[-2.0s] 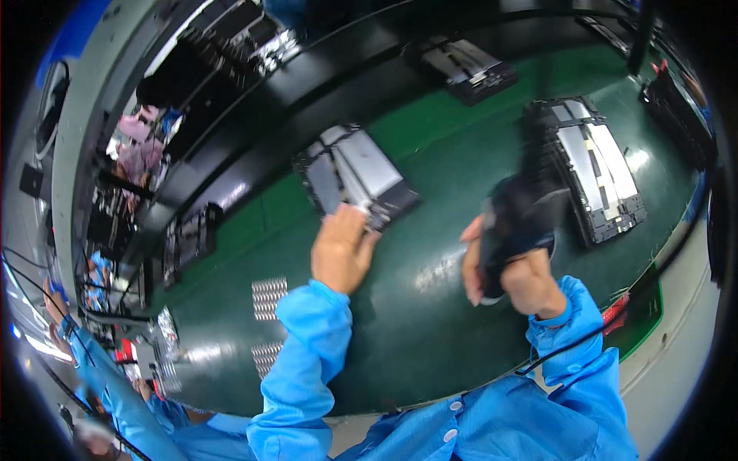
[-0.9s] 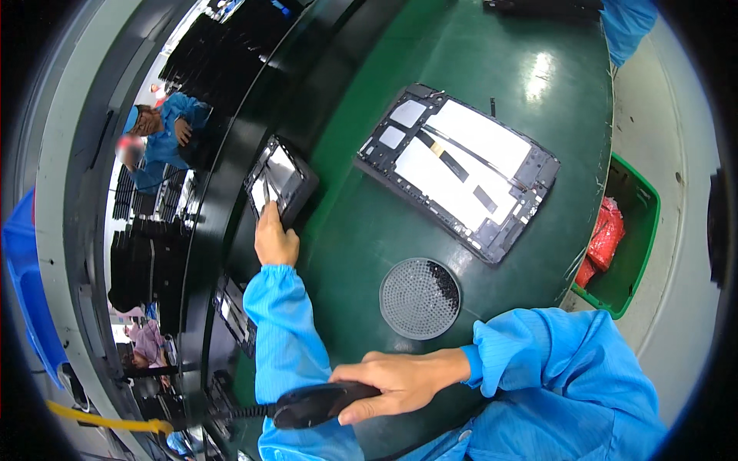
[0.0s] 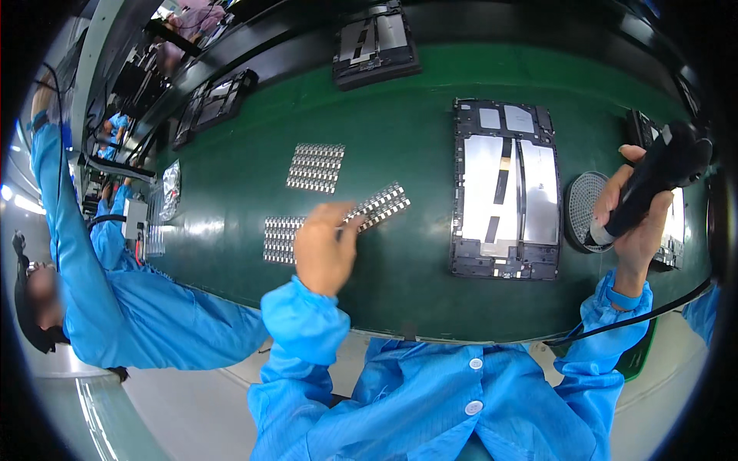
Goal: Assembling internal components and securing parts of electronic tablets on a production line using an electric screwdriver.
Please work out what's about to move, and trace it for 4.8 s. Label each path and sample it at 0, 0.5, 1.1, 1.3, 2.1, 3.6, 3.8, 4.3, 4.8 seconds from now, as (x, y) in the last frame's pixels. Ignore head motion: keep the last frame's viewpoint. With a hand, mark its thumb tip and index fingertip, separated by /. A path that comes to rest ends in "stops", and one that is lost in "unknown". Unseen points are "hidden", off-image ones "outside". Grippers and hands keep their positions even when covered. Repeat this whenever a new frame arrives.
black electric screwdriver: (652, 179) (685, 202) (677, 178) (673, 178) (672, 188) (550, 86) (528, 81) (524, 85) (556, 94)
narrow strip of metal clips: (376, 207) (393, 218) (401, 215) (410, 214) stops
left hand: (368, 225)/(358, 209) (353, 233)/(342, 218) (372, 232)/(361, 231) (448, 240)/(437, 236) (450, 242)/(454, 230) (466, 180)/(457, 176) (465, 179)/(455, 176) (465, 178)/(457, 176) (460, 184)/(451, 177)
right hand: (667, 197)/(623, 143) (624, 198)/(650, 170) (618, 170)/(636, 157) (614, 169)/(632, 157) (618, 174)/(641, 156) (453, 130)/(472, 87) (438, 127)/(455, 99) (439, 134)/(454, 95) (465, 130)/(486, 85)

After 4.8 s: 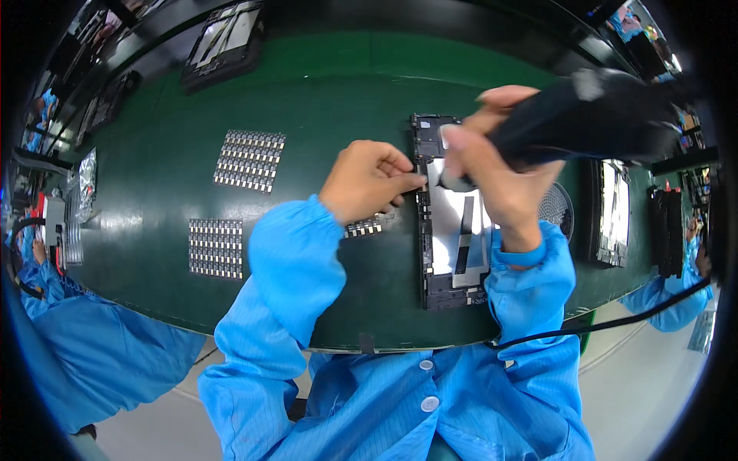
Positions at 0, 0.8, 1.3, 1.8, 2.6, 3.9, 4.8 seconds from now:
black electric screwdriver: (565, 121) (635, 201) (620, 186) (624, 193) (574, 124) (520, 78) (512, 86)
narrow strip of metal clips: (364, 226) (333, 230) (335, 221) (313, 207) stops
left hand: (414, 186)/(402, 176) (296, 234)/(294, 211) (300, 220)/(293, 215) (364, 239)/(355, 240) (333, 206)/(335, 195) (359, 225)/(370, 210) (455, 309)/(467, 289)
right hand: (455, 137)/(489, 93) (579, 184)/(594, 176) (562, 177)/(581, 167) (563, 179)/(579, 168) (480, 137)/(502, 110) (408, 117)/(433, 87) (411, 123)/(434, 108)

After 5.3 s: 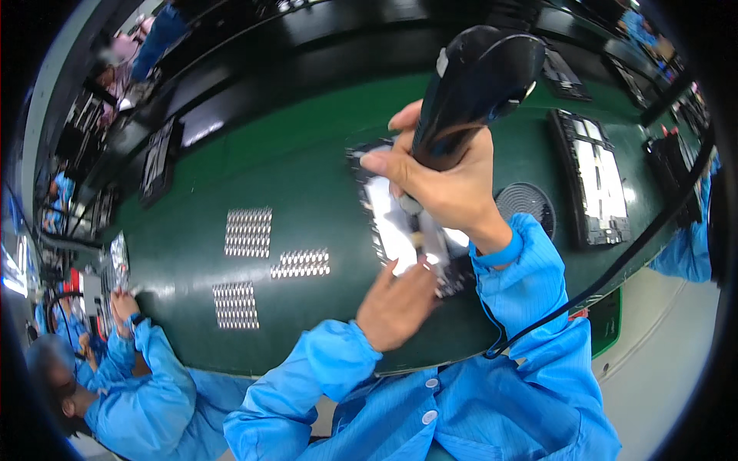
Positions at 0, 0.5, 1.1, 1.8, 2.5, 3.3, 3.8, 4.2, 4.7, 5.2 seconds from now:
black electric screwdriver: (470, 92) (356, 308) (406, 298) (477, 280) (618, 183) (598, 172) (599, 171) (600, 192) (465, 143) (405, 137)
open tablet with silver panels: (409, 225) (234, 115) stops
open tablet with silver panels: (590, 176) (590, 176) (591, 177) (460, 123) (416, 241) (421, 244) stops
left hand: (429, 303)/(433, 280) (449, 153)/(455, 123) (570, 230)/(594, 208) (418, 154)/(446, 122) (412, 339)/(411, 308) (386, 289)/(387, 280) (363, 285)/(356, 277) (355, 250)/(354, 243) (376, 223)/(371, 223) (381, 222)/(375, 224)
right hand: (365, 165)/(392, 132) (388, 370)/(370, 331) (446, 433)/(432, 402) (496, 377)/(463, 345) (551, 185)/(564, 172) (533, 180)/(551, 163) (532, 181)/(551, 164) (548, 189)/(572, 156) (372, 195)/(388, 145) (333, 191)/(344, 160)

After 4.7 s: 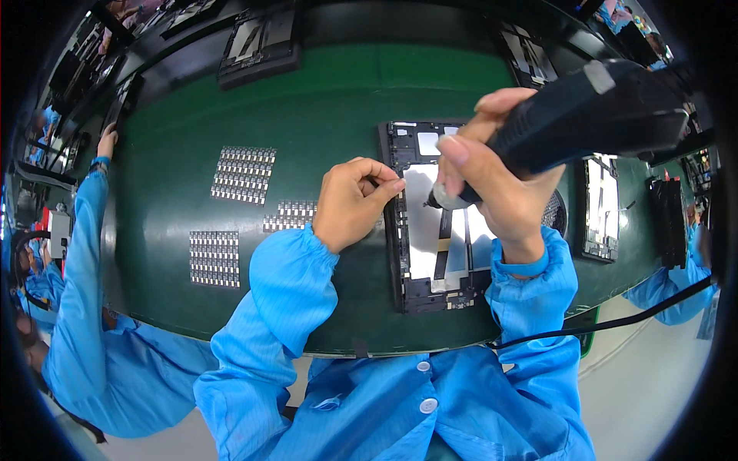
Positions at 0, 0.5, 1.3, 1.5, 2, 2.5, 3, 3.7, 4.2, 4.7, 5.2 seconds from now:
black electric screwdriver: (565, 121) (496, 94) (492, 104) (510, 107) (523, 116) (529, 117) (528, 121) (490, 76) (486, 76) (473, 78) (602, 118)
open tablet with silver panels: (444, 217) (444, 217) (444, 217) (444, 217) (444, 217) (444, 217) (444, 217) (444, 217) (444, 217) (444, 217) (417, 190)
left hand: (398, 185)/(390, 184) (403, 185)/(396, 185) (401, 183)/(397, 187) (396, 197)/(393, 194) (401, 210)/(395, 201) (398, 206)/(398, 197) (398, 210)/(394, 202) (407, 229)/(384, 209) (409, 229)/(382, 210) (412, 238)/(390, 224) (425, 288)/(428, 258)
right hand: (445, 144)/(480, 96) (388, 131)/(408, 99) (382, 149)/(405, 112) (388, 144)/(410, 112) (393, 148)/(421, 100) (397, 148)/(429, 99) (390, 156)/(415, 111) (384, 115)/(403, 90) (383, 113)/(402, 89) (364, 135)/(384, 102) (484, 115)/(520, 75)

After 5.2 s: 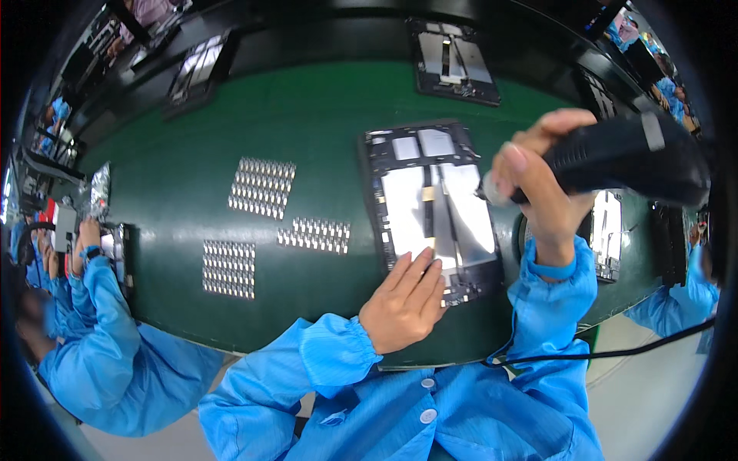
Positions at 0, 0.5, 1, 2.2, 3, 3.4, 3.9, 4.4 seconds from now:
black electric screwdriver: (611, 159) (600, 238) (560, 236) (613, 228) (632, 233) (644, 230) (628, 211) (623, 206)
open tablet with silver panels: (432, 213) (331, 59) (230, 65) stops
open tablet with silver panels: (453, 60) (453, 60) (446, 62) (462, 228) (462, 228) (459, 227) (466, 233) (459, 238)
narrow strip of metal clips: (314, 235) (314, 235) hidden (325, 246) (407, 249) stops
left hand: (437, 307)/(441, 279) (329, 91)/(326, 74) (418, 93)/(428, 83) (301, 243)/(301, 226) (364, 228)/(360, 223) (444, 196)/(433, 193) (454, 235)/(450, 235) (384, 227)/(381, 217)
right hand: (508, 153)/(542, 117) (530, 239)/(560, 214) (512, 246)/(522, 227) (572, 217)/(588, 201) (578, 228)/(596, 208) (599, 214)/(612, 207) (580, 197)/(592, 193) (571, 199)/(588, 191)

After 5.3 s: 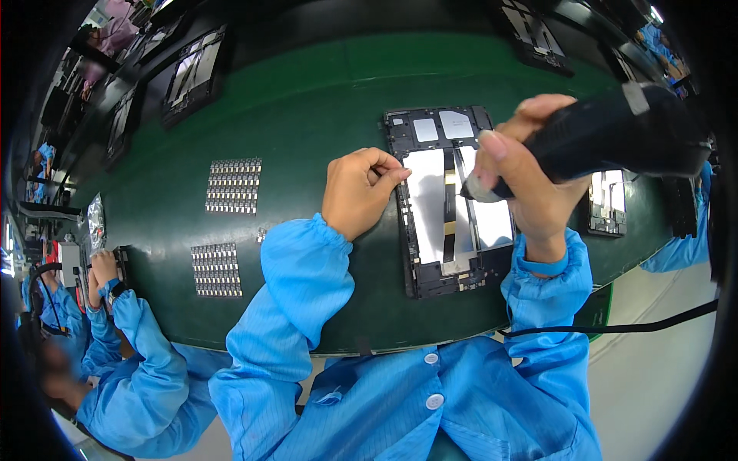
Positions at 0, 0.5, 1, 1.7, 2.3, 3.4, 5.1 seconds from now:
black electric screwdriver: (600, 136) (487, 71) (480, 69) (469, 69) (475, 84) (643, 168) (473, 60)
narrow strip of metal clips: (262, 235) hidden hidden hidden hidden (301, 240) (268, 237)
left hand: (405, 174)/(395, 169) (399, 174)/(392, 178) (399, 175)/(392, 178) (400, 175)/(393, 180) (402, 174)/(395, 178) (287, 249)/(276, 232) (337, 222)/(330, 215)
right hand: (484, 140)/(515, 103) (376, 122)/(398, 88) (374, 122)/(393, 93) (373, 119)/(389, 93) (373, 138)/(387, 101) (584, 156)/(601, 144) (372, 112)/(392, 82)

